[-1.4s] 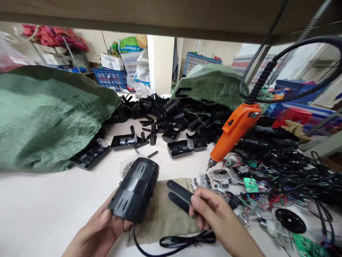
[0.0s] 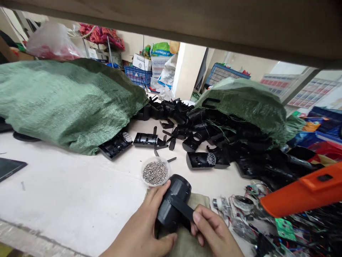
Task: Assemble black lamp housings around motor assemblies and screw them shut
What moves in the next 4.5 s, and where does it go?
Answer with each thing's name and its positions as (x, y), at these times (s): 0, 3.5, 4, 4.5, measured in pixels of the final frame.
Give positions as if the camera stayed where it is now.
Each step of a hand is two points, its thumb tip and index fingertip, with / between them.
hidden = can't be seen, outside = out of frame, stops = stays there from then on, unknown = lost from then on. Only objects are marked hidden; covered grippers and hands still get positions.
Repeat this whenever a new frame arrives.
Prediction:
black cylindrical lamp housing with cord: (173, 203) (166, 194) stops
orange electric screwdriver: (307, 193) hidden (210, 212) (214, 180)
left hand: (167, 234)/(170, 182) (161, 223)/(153, 225) (160, 223)/(156, 226) (160, 222)/(157, 224)

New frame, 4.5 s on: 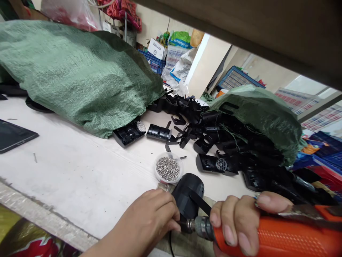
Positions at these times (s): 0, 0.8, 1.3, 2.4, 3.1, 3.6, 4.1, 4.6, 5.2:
black cylindrical lamp housing with cord: (188, 194) (188, 200) (188, 201) (189, 201) (188, 204) (193, 207) (193, 207) (193, 207) (199, 205)
orange electric screwdriver: (294, 201) (302, 155) (295, 156) (285, 147) outside outside hidden hidden hidden
small silver screw: (176, 222) (196, 197) (194, 198) (195, 198) (192, 195) stops
small silver screw: hidden hidden hidden hidden hidden hidden hidden (205, 237) (216, 248)
left hand: (186, 224)/(177, 223) (188, 225)/(191, 189) (185, 222)/(190, 189) (184, 222)/(191, 190) (187, 213)/(187, 184) (172, 171)/(169, 168) (173, 167)/(172, 172) (193, 228)/(216, 207) (206, 237)/(227, 213)

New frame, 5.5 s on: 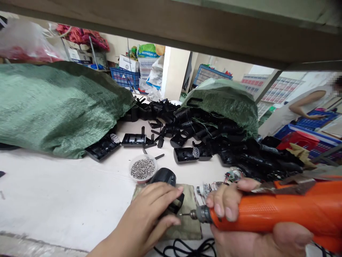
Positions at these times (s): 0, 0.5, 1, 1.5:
black cylindrical lamp housing with cord: (162, 189) (165, 209) (156, 212) (161, 219)
black U-shaped bracket: (177, 201) (156, 206) (155, 207) (160, 216)
orange electric screwdriver: (275, 211) (318, 221) (270, 193) (260, 208)
small silver screw: (181, 214) (218, 214) (176, 208) (172, 216)
left hand: (179, 220)/(186, 189) (155, 208)/(152, 201) (159, 200)/(157, 202) (158, 208)/(165, 187)
right hand: (319, 238)/(243, 187) outside/(300, 196) (270, 207)/(226, 179) (297, 227)/(234, 186)

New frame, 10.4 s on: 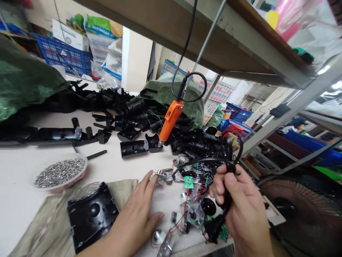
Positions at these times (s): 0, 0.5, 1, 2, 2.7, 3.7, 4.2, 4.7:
black housing half shell with lens: (92, 216) (92, 216) (92, 216) (92, 216) (92, 216) (97, 208) (99, 206) (101, 206)
motor assembly with disc and power cord: (162, 176) (150, 181) (129, 188) hidden (99, 201) (94, 197) (84, 205) (88, 204)
left hand: (155, 208)/(158, 179) (157, 188)/(157, 174) (127, 207)/(130, 172) (84, 199)/(101, 189) (78, 219)/(88, 177) (70, 240)/(85, 235) (73, 233)/(82, 238) (79, 233)/(81, 243)
right hand: (224, 172)/(217, 171) (278, 145)/(264, 142) unknown

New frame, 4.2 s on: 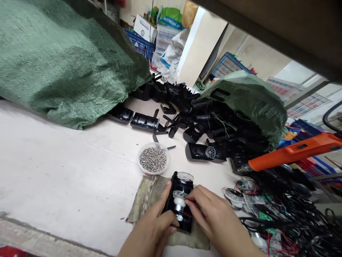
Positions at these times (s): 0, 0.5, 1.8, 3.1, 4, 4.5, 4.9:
black housing half shell with lens: (181, 202) (180, 202) (178, 200) (186, 195) (186, 196) (187, 197) (187, 198)
motor assembly with disc and power cord: (180, 202) (179, 200) (181, 204) (190, 202) stops
left hand: (170, 222)/(177, 232) (173, 224)/(174, 234) (170, 222)/(176, 202) (188, 226)/(192, 223) (184, 227)/(190, 224) stops
right hand: (190, 200)/(187, 205) (191, 200)/(190, 207) (211, 231)/(204, 236) (226, 212)/(224, 214) (209, 211)/(208, 223) (213, 213)/(211, 222) (215, 225)/(207, 217)

